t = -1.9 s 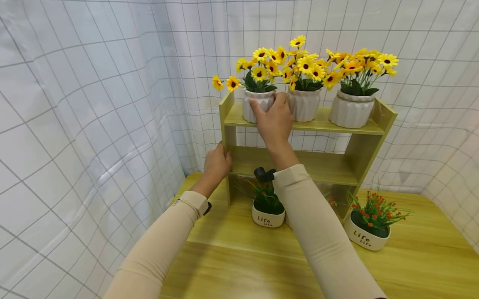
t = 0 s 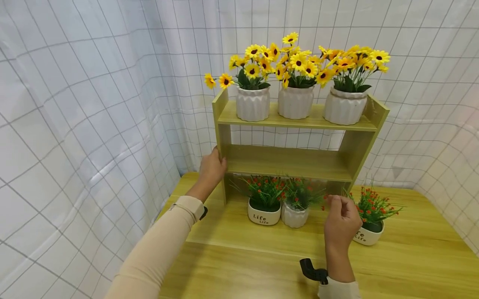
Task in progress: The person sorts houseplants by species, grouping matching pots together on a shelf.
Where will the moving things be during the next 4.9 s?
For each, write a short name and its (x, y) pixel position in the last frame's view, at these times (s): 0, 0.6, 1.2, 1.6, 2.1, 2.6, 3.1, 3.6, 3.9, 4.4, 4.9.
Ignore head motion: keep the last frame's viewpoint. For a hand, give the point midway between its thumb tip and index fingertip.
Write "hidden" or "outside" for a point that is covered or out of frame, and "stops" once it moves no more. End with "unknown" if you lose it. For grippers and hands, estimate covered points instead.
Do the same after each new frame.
oval 'Life' pot with red flowers: (369, 222) (369, 222) (369, 222) (369, 222) (369, 222) (369, 222) (363, 218) (363, 214) (363, 214) (365, 214) (377, 208)
left hand: (216, 156) (216, 167) stops
right hand: (327, 196) (339, 198) (355, 212) (379, 220) (404, 231) (376, 227) (364, 224) (359, 217) (358, 215) (360, 217) (369, 211)

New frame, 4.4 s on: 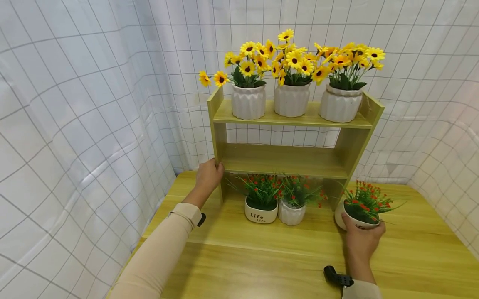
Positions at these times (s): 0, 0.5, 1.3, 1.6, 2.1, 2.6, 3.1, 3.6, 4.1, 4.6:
oval 'Life' pot with red flowers: (362, 212) (373, 206) (365, 185) (354, 177) (339, 168) (333, 162) (328, 158) (327, 152) stops
right hand: (356, 214) (365, 208) (359, 190) (350, 183) (334, 173) (327, 167) (323, 164) (324, 156) (323, 152) (330, 155)

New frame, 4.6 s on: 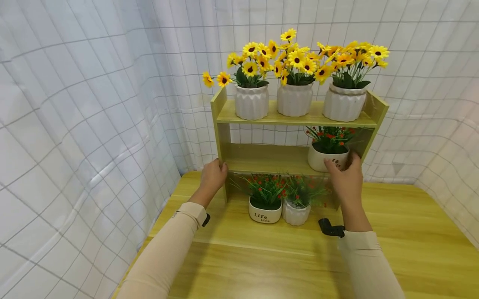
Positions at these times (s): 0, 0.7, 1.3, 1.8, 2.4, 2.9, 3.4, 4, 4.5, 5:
small white ribbed pot with red flowers: (297, 204) (297, 204) (297, 204) (297, 204) (297, 204) (298, 202) (302, 202) (308, 200) (308, 200) (305, 186)
right hand: (334, 154) (330, 193) (310, 209) (296, 208) (292, 206) (289, 203) (293, 203) (301, 202) (302, 201) (301, 188)

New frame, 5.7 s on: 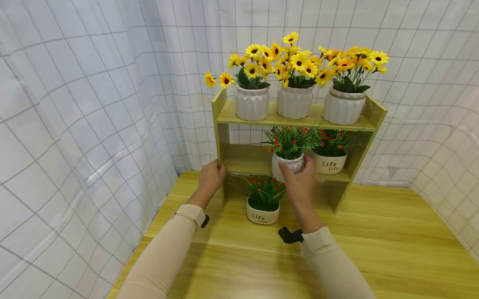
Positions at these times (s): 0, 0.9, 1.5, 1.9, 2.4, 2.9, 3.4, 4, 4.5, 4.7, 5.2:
small white ribbed pot with red flowers: (288, 158) (284, 149) stops
right hand: (283, 157) (278, 148) (285, 152) (300, 173) (285, 202) (264, 211) (257, 204) (255, 199) (254, 201) (255, 204) (256, 206)

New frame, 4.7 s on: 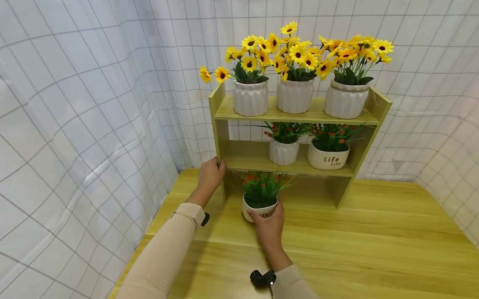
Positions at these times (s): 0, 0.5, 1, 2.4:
oval 'Life' pot with red flowers: (260, 200) (261, 202) (262, 191) (245, 151)
right hand: (255, 201) (256, 204) (257, 194) (241, 152)

